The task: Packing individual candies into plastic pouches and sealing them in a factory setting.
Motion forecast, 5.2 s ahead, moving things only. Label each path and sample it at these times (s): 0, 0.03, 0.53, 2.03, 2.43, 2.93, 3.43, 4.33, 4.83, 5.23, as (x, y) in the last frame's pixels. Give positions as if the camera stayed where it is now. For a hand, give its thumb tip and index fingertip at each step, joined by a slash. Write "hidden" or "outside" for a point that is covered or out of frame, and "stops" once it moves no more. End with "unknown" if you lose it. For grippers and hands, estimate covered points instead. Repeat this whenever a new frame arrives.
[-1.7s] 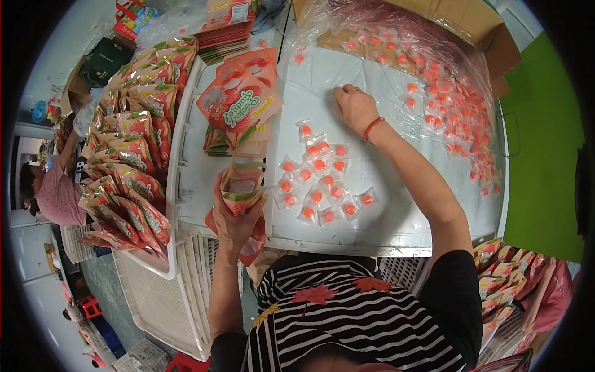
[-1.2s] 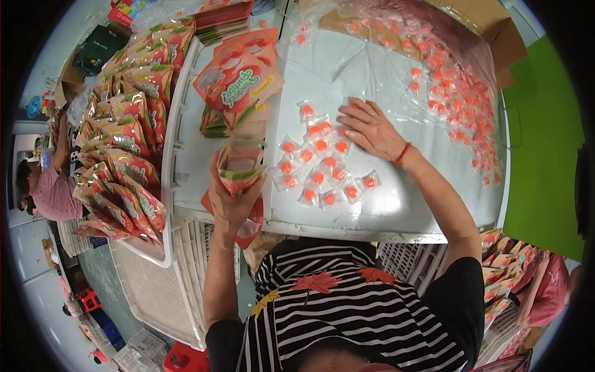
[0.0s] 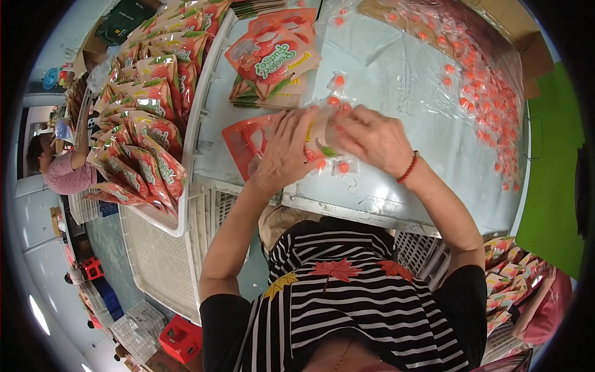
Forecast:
red peach-print candy pouch: (284, 142) (284, 142) (300, 147) (248, 152) (275, 142) (287, 152) (244, 146) (258, 144) (282, 131) (272, 130)
bunch of wrapped orange candies: (338, 132) (337, 131) (323, 133) (330, 122) (311, 121) (311, 115) (311, 110) (330, 120) (326, 96) (276, 127)
left hand: (322, 158)/(313, 108) (324, 159)/(314, 108) (343, 151)/(302, 94) (288, 155)/(265, 112) (316, 152)/(290, 103) (333, 141)/(284, 89) (274, 146)/(211, 125) (292, 149)/(217, 121) (318, 140)/(253, 98) (320, 136)/(262, 95)
right hand: (351, 131)/(351, 120) (347, 132)/(348, 122) (320, 110)/(318, 102) (335, 131)/(334, 123) (306, 118)/(310, 107) (288, 119)/(291, 114) (346, 129)/(354, 105) (316, 130)/(321, 106) (327, 53)/(316, 61) (281, 134)/(284, 120)

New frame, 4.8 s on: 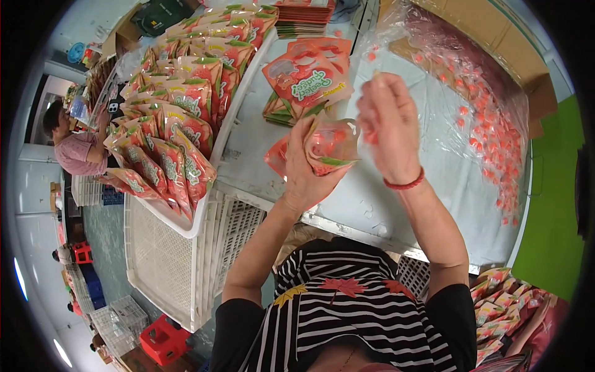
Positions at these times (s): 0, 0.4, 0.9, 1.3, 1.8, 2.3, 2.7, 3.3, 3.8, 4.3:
red peach-print candy pouch: (318, 151) (308, 148) (333, 165) (323, 153) (315, 154) (334, 162) (326, 153) (331, 161) (330, 175) (338, 174)
bunch of wrapped orange candies: (369, 126) (322, 145) hidden hidden hidden hidden hidden hidden hidden hidden
left hand: (346, 164)/(299, 115) (351, 160)/(306, 114) (325, 121)/(336, 128) (308, 120)/(320, 122) (294, 122)/(309, 126) (309, 135)/(316, 136) (302, 114)/(314, 126) (327, 126)/(327, 122) (333, 136)/(315, 143) (344, 139)/(336, 139)
right hand: (374, 88)/(363, 93) (322, 153)/(327, 140) (351, 157)/(350, 145) (347, 176)/(364, 161) (362, 167)/(364, 159) (369, 144)/(379, 135) (366, 158)/(370, 142) (381, 133)/(399, 128) (372, 137)/(388, 133) (384, 147)/(395, 141)

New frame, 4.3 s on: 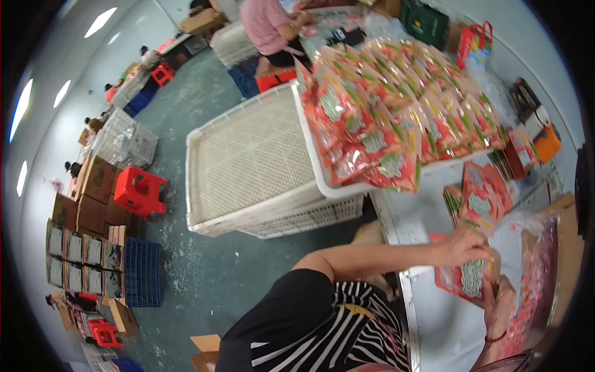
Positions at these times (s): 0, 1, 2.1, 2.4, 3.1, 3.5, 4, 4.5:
red peach-print candy pouch: (467, 273) (364, 137) (361, 138) (354, 135) (336, 127) (348, 129) stops
red peach-print candy pouch: (480, 200) (480, 200) (480, 200) (480, 200) (480, 200) (480, 200) (483, 209) (482, 231)
left hand: (486, 260)/(478, 254) (359, 169)/(329, 135) (353, 146)/(336, 127) (352, 146)/(332, 127) (330, 120)/(329, 114) (454, 217)/(464, 208) (473, 230)/(475, 227) (468, 257)/(469, 252)
right hand: (486, 282)/(491, 284) (382, 149)/(387, 146) (412, 145)/(416, 155) (412, 151)/(414, 156) (411, 209)/(417, 202) (479, 252)/(480, 251) (468, 269)/(469, 267) (472, 279)/(465, 280)

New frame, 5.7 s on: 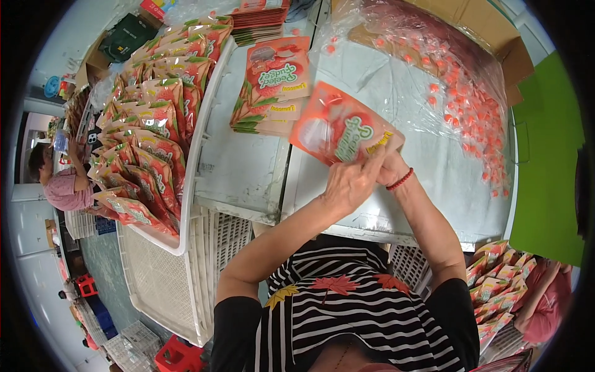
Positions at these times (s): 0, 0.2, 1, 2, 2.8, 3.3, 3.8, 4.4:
red peach-print candy pouch: (346, 132) (350, 148) (290, 154) (259, 176) (256, 173) (254, 170) (260, 166) (258, 167)
bunch of wrapped orange candies: hidden (445, 100) (449, 97) (403, 117) (367, 125) (362, 156) stops
left hand: (377, 169)/(379, 147) (372, 193)/(382, 139) (313, 168)/(294, 126) (282, 179)/(243, 147) (278, 177)/(239, 146) (274, 175)/(236, 142) (280, 172)/(244, 139) (277, 172)/(245, 141)
right hand: (366, 133)/(349, 130) (375, 133)/(348, 125) (437, 92)/(453, 84) (413, 103)/(416, 91) (356, 131)/(355, 113) (397, 130)/(401, 115) (437, 99)/(436, 91) (462, 106)/(455, 96)

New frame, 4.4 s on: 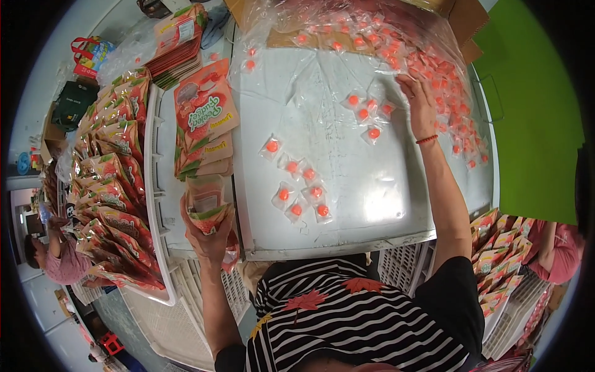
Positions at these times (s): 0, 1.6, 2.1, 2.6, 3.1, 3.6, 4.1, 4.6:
red peach-print candy pouch: (209, 214) (206, 213) (208, 208) (233, 207) (251, 190) (255, 185) (227, 183) (218, 208)
bunch of wrapped orange candies: (298, 184) (298, 184) (298, 184) (298, 184) (298, 184) (297, 174) (290, 187) (299, 168)
left hand: (228, 214)/(188, 193) (223, 210)/(191, 193) (227, 208)/(188, 192) (258, 213)/(215, 184) (287, 194)/(246, 160) (295, 186)/(257, 152) (264, 186)/(198, 164) (251, 206)/(191, 193)
right hand: (411, 83)/(402, 73) (448, 102)/(436, 96) (390, 92)/(382, 85) (344, 157)/(348, 121) (327, 136)/(325, 129) (288, 137)/(279, 127) (295, 197)/(299, 158) (297, 187)/(297, 175)

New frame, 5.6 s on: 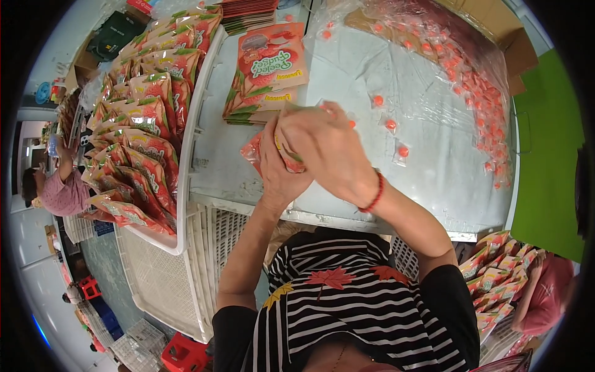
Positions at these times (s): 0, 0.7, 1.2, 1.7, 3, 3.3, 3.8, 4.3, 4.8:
red peach-print candy pouch: (277, 149) (254, 161) (264, 150) (285, 140) (295, 126) (296, 129) (298, 128) (318, 130) (296, 123)
bunch of wrapped orange candies: (311, 130) (333, 122) (327, 113) (332, 98) hidden hidden hidden hidden hidden
left hand: (318, 159)/(278, 118) (285, 171)/(224, 142) (296, 164)/(238, 133) (321, 152)/(284, 111) (328, 150)/(254, 113) (336, 145)/(300, 108) (327, 145)/(304, 115) (312, 123)/(302, 82) (276, 142)/(269, 131)
right hand: (298, 138)/(291, 126) (331, 119)/(335, 96) (323, 125)/(325, 113) (340, 71)/(330, 82) (330, 90)/(336, 78) (329, 95)/(333, 90) (345, 103)/(345, 107) (326, 121)/(325, 112) (305, 115)/(298, 86)

